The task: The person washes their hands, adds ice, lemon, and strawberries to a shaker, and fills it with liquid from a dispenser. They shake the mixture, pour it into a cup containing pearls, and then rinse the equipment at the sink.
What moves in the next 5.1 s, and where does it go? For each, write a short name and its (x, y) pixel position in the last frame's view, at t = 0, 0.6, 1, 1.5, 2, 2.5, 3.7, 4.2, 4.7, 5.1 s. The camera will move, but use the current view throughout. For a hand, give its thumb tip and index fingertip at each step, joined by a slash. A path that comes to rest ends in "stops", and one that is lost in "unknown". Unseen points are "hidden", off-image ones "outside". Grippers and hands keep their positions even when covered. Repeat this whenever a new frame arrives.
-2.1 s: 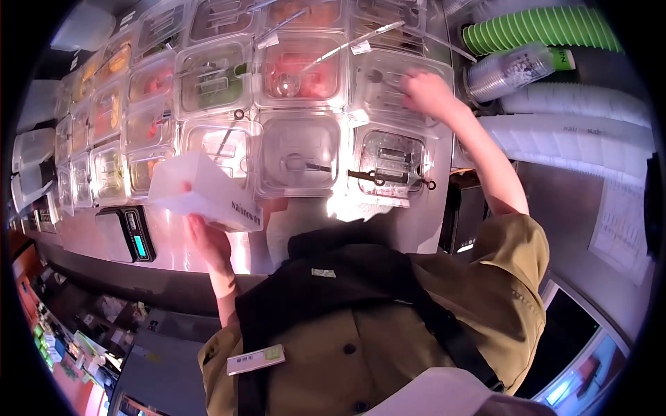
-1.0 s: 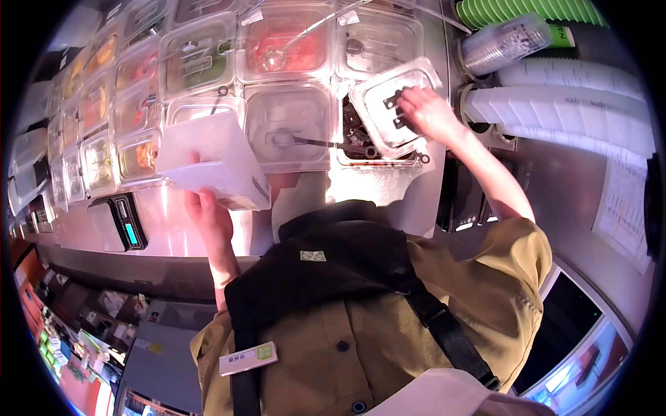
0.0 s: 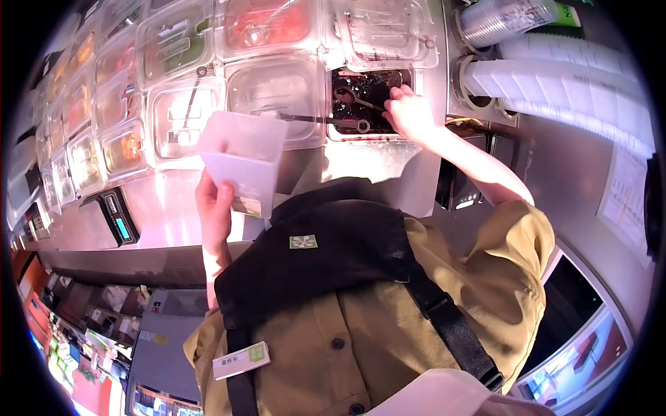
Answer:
frosted square plastic cup: (243, 162) (248, 183) (264, 164) (340, 109) (349, 107) (177, 277) (178, 370) (115, 336) (87, 325) (56, 309)
long-handled metal ladle: (366, 104) (391, 109) (379, 109) (436, 98) (482, 116) (398, 109) hidden hidden hidden hidden
left hand: (224, 182)/(217, 149) (231, 199)/(225, 168) (242, 180)/(235, 145) (316, 121)/(315, 80) (318, 133)/(305, 83) (183, 306)/(175, 280) (185, 372)/(180, 370) (120, 340)/(117, 337) (89, 326)/(91, 329) (57, 310)/(59, 309)
right hand: (387, 113)/(391, 104) (407, 123)/(409, 121) (403, 116)/(402, 113) (471, 127)/(468, 115) (501, 160)/(501, 144) (404, 56)/(406, 49) (156, 205)/(142, 183) (77, 282)/(71, 269) unknown

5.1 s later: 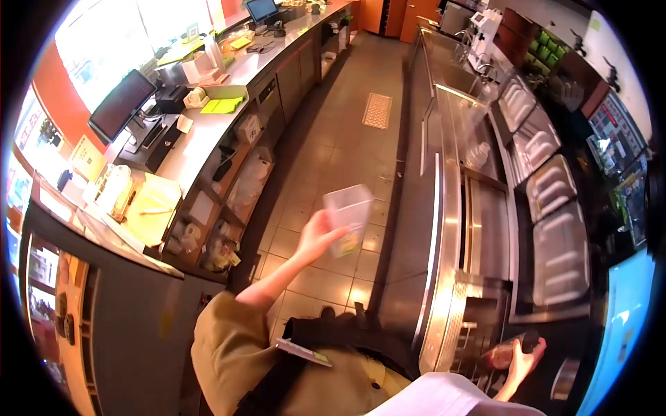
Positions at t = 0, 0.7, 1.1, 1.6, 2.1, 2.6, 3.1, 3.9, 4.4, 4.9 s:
frosted square plastic cup: (348, 218) (459, 109) (468, 105) hidden hidden hidden hidden hidden hidden hidden
clear shaker cup: (512, 354) (482, 129) (481, 122) (478, 126) stops
metal ice scoop: hidden hidden hidden hidden (459, 205) (468, 239) (470, 226) (507, 159) (506, 126) (497, 153)
left hand: (345, 231)/(339, 215) (456, 114)/(452, 110) (463, 110)/(460, 102) (491, 111)/(497, 100) (448, 112)/(452, 94) (436, 124)/(446, 117) (479, 111)/(482, 102) (485, 122)/(496, 103) stops
right hand: (521, 343)/(543, 337) (483, 118)/(500, 116) (476, 109)/(495, 107) (467, 216)/(484, 208) (465, 211)/(476, 206) (469, 245)/(469, 251) (474, 233)/(471, 236) (520, 166)/(517, 173) (523, 125)/(526, 136) (506, 160)/(502, 163)

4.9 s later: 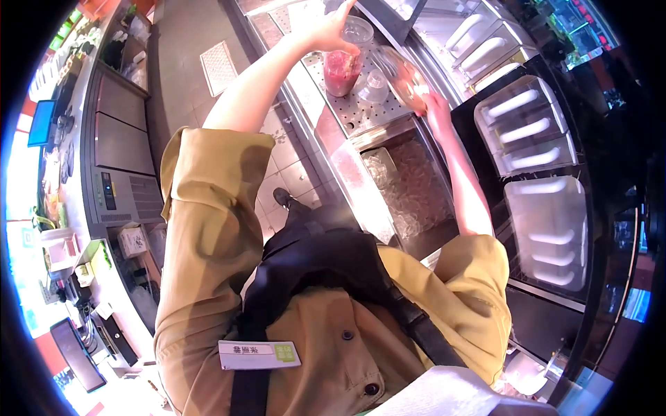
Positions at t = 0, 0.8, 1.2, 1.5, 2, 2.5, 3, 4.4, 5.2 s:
clear shaker cup: (344, 62) (345, 55) (345, 55) (345, 55) (347, 49) (354, 47) (354, 71) (35, 155) (47, 141)
clear domed shaker lid: (373, 89) (373, 89) (373, 89) (372, 88) (349, 13) (349, 12) (363, 36) (53, 215) (58, 228)
small clear shaker cap: (377, 79) (377, 79) (377, 79) hidden hidden hidden (375, 31) (78, 217) hidden
sliding steel ice bin lid: (442, 166) (453, 170) (429, 176) (408, 141) stops
metal ice scoop: (401, 77) (377, 170) (377, 170) hidden hidden hidden hidden hidden hidden
left hand: (355, 44)/outside (252, 73)/(249, 61) (266, 71)/(266, 63) (272, 65)/(271, 51) (361, 34)/outside (364, 42)/(336, 6) (318, 74)/(344, 94) unknown
right hand: (425, 95)/(418, 101) (442, 190)/(450, 188) (410, 147)/(416, 138) (377, 72)/(394, 59) (338, 10)/outside (342, 4)/outside (341, 1)/(342, 10) unknown

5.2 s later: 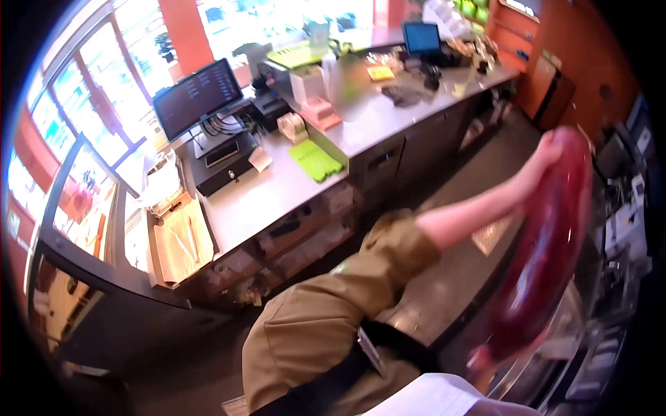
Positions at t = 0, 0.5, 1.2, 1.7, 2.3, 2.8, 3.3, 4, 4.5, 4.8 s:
clear shaker cup: (552, 218) (546, 241) (566, 245) (541, 242) (546, 234) (519, 243) (540, 250) (575, 212) (594, 241) (602, 240)
clear domed shaker lid: (517, 317) (500, 335) (554, 306) (518, 321) (528, 320) (508, 345) (514, 346) (573, 306) (599, 295) (604, 267)
small clear shaker cap: hidden hidden (543, 335) (501, 348) (515, 352) (508, 378) hidden hidden (608, 307) (612, 272)
left hand: (559, 148)/(562, 133) (538, 157)/(564, 153) (567, 180)/(573, 186) (562, 168)/(575, 182) (573, 169)/(582, 176) (570, 196)/(581, 198) (591, 205)/(598, 211) (620, 187)/(617, 197) (629, 215)/(630, 218) (629, 209)/(632, 220)

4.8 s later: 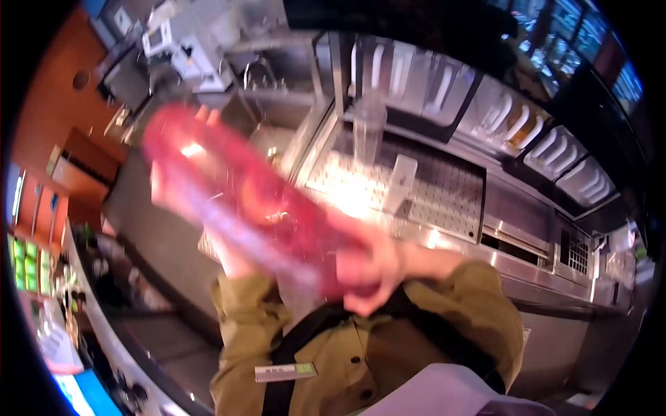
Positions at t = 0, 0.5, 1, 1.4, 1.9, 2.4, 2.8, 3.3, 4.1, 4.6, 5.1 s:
clear shaker cup: (234, 189) (259, 131) (341, 227) (335, 226) (341, 186) (351, 184) (364, 172) (367, 159) (374, 153) stops
clear domed shaker lid: (328, 262) (315, 173) (359, 208) (353, 203) (349, 150) (363, 154) (399, 143) (422, 158) stops
small clear shaker cap: (361, 275) (337, 197) (341, 197) (416, 167) (434, 200) (438, 193) (438, 193) hidden hidden hidden hidden
left hand: (156, 147)/(179, 117) (223, 120)/(251, 107) (344, 255)/(330, 188) (334, 250)/(335, 188) (347, 198)/(319, 151) (357, 199)/(333, 148) (372, 187)/(363, 139) (369, 179)/(388, 135) (367, 173)/(394, 132) stops
right hand: (353, 302)/(334, 283) (310, 214)/(306, 152) (330, 186)/(359, 194) (412, 187)/(415, 158) (425, 208)/(447, 193) (395, 201)/(412, 162) (408, 137)/(409, 129) (447, 145)/(432, 147) stops

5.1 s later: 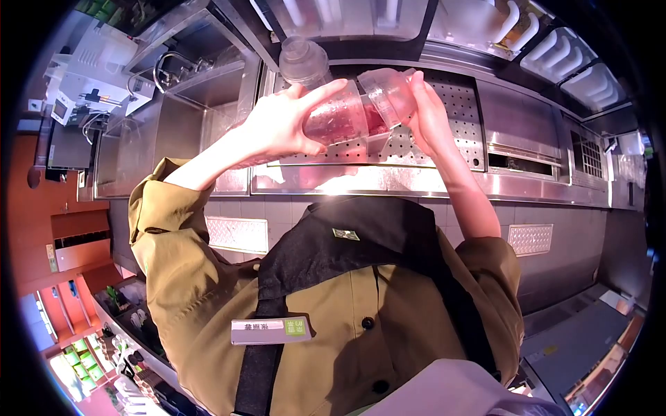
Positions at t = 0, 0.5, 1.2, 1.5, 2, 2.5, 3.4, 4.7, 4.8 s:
clear shaker cup: (323, 120) (321, 118) (321, 119) (320, 117) (322, 117) (324, 117) (240, 126) (186, 111) (187, 113)
clear domed shaker lid: (387, 97) (386, 95) (387, 97) (387, 95) (387, 96) (389, 96) (307, 105) (221, 62) (222, 62)
left hand: (318, 150)/(344, 82) (314, 150)/(341, 82) (310, 148)/(341, 80) (311, 147)/(339, 79) (313, 146)/(341, 80) (315, 148)/(345, 79) (267, 147)/(203, 122) (185, 120)/(178, 99) (187, 124)/(180, 101)
right hand: (419, 74)/(399, 77) (418, 73)/(398, 76) (419, 74)/(397, 79) (418, 73)/(397, 77) (417, 72)/(397, 77) (421, 72)/(398, 77) (335, 76)/(318, 71) (208, 80)/(208, 69) (208, 80)/(209, 68)

